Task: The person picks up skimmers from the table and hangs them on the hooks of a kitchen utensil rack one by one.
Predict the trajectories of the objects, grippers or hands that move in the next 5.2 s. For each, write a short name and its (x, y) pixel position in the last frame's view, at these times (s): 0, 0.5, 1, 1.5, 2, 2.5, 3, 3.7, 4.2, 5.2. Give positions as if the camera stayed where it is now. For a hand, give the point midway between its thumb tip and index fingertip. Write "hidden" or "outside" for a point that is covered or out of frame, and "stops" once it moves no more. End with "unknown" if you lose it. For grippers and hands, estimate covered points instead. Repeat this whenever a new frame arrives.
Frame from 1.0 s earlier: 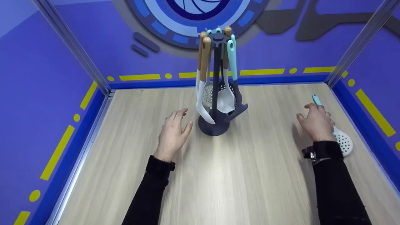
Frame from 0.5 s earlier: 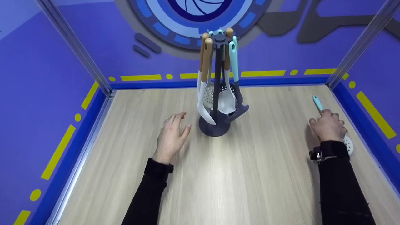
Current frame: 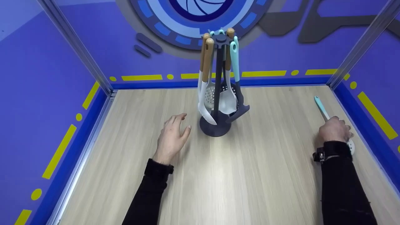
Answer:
white skimmer with turquoise handle: (332, 124) (332, 123) (331, 117) (328, 110) (322, 103) (313, 96) (303, 92) (280, 91) (269, 92) (243, 96)
left hand: (190, 122) (190, 123) (190, 122) (190, 122) (191, 122) (192, 122) (194, 122) (197, 121) stops
right hand: (332, 129) (332, 130) (330, 123) (329, 112) (325, 107) (318, 102) (305, 100) (281, 103) (268, 106) (242, 113)

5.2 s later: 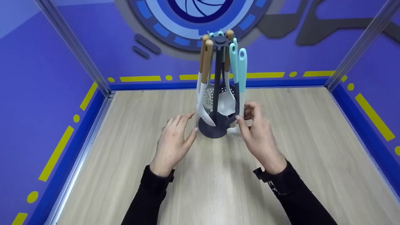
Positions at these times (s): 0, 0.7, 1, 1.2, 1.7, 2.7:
white skimmer with turquoise handle: (242, 97) (230, 96) (227, 95) (226, 94) (224, 93) (222, 93)
right hand: (241, 114) (231, 113) (229, 111) (228, 110) (226, 108) (225, 106)

